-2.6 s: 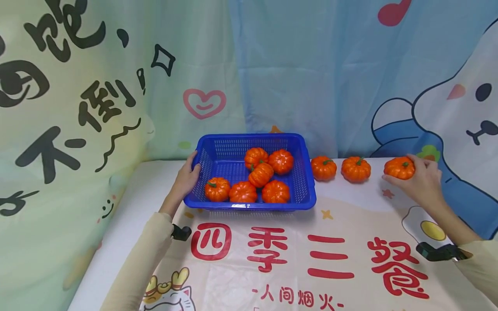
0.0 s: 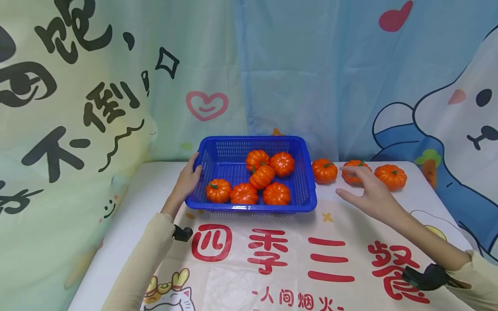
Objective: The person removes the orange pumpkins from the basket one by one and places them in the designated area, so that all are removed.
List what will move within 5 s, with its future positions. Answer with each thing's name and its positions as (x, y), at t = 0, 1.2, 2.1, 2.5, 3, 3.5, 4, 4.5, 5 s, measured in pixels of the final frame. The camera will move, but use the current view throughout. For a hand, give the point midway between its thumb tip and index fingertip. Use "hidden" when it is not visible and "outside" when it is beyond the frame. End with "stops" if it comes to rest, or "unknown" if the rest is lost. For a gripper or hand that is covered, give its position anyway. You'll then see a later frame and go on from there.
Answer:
right hand: (342, 180) (313, 192) (298, 206) (295, 207) (289, 208) (274, 192) (265, 173) (265, 175) (273, 169)

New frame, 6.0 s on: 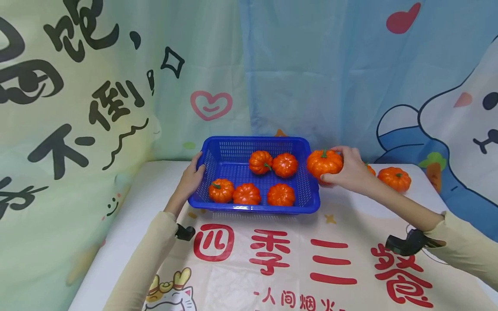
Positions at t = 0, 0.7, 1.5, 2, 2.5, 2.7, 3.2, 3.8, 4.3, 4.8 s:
small orange pumpkin: (324, 164) (342, 169) (331, 192) (328, 196) stops
right hand: (331, 162) (347, 168) (334, 193) (332, 195) (335, 181) (331, 178) (315, 181) (291, 187) (282, 190) (280, 193)

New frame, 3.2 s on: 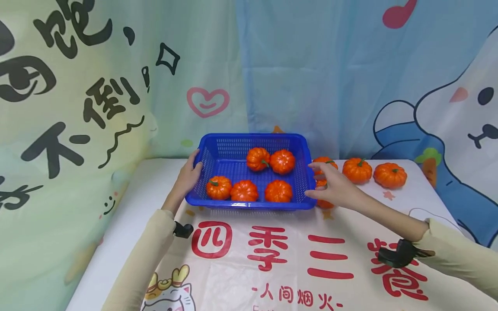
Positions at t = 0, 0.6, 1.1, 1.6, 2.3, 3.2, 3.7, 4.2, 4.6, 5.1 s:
small orange pumpkin: (279, 192) (279, 192) (277, 192) (275, 192) (275, 192) (301, 177) (319, 176) (347, 176) (351, 178) (354, 177)
right hand: (312, 177) (288, 184) (280, 187) (278, 190) (277, 190) (300, 173) (318, 172) (346, 169) (349, 171) (355, 169)

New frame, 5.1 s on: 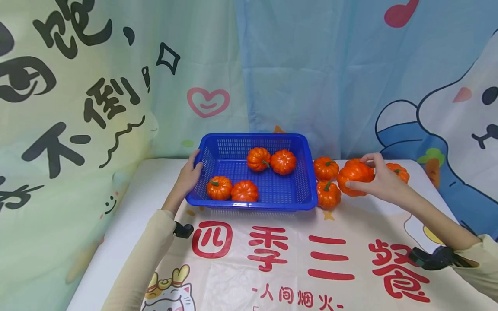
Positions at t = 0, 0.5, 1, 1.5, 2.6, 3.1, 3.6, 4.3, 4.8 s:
small orange pumpkin: (356, 178) (358, 177) (359, 178) (361, 178) (365, 178) (365, 186) (363, 193) stops
right hand: (356, 170) (357, 170) (357, 172) (360, 168) (367, 172) (367, 181) (367, 187) (367, 187) (361, 173)

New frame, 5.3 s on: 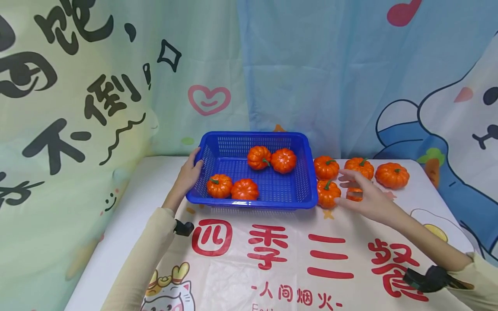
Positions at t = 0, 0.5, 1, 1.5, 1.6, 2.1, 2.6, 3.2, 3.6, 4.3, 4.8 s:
small orange pumpkin: (244, 190) (244, 190) (244, 190) (244, 190) (244, 190) (244, 190) (246, 188) (293, 180) (337, 180) (383, 177) (397, 179)
right hand: (340, 184) (318, 196) (274, 185) (252, 187) (251, 187) (249, 187) (251, 184) (300, 174) (347, 176) (389, 176) (405, 173)

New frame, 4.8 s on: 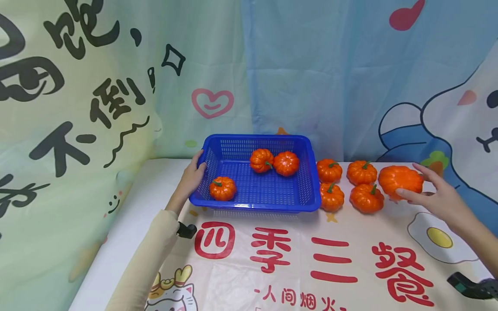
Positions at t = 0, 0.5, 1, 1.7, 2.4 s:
small orange pumpkin: (401, 182) (408, 185) (407, 186) (414, 186) (416, 187)

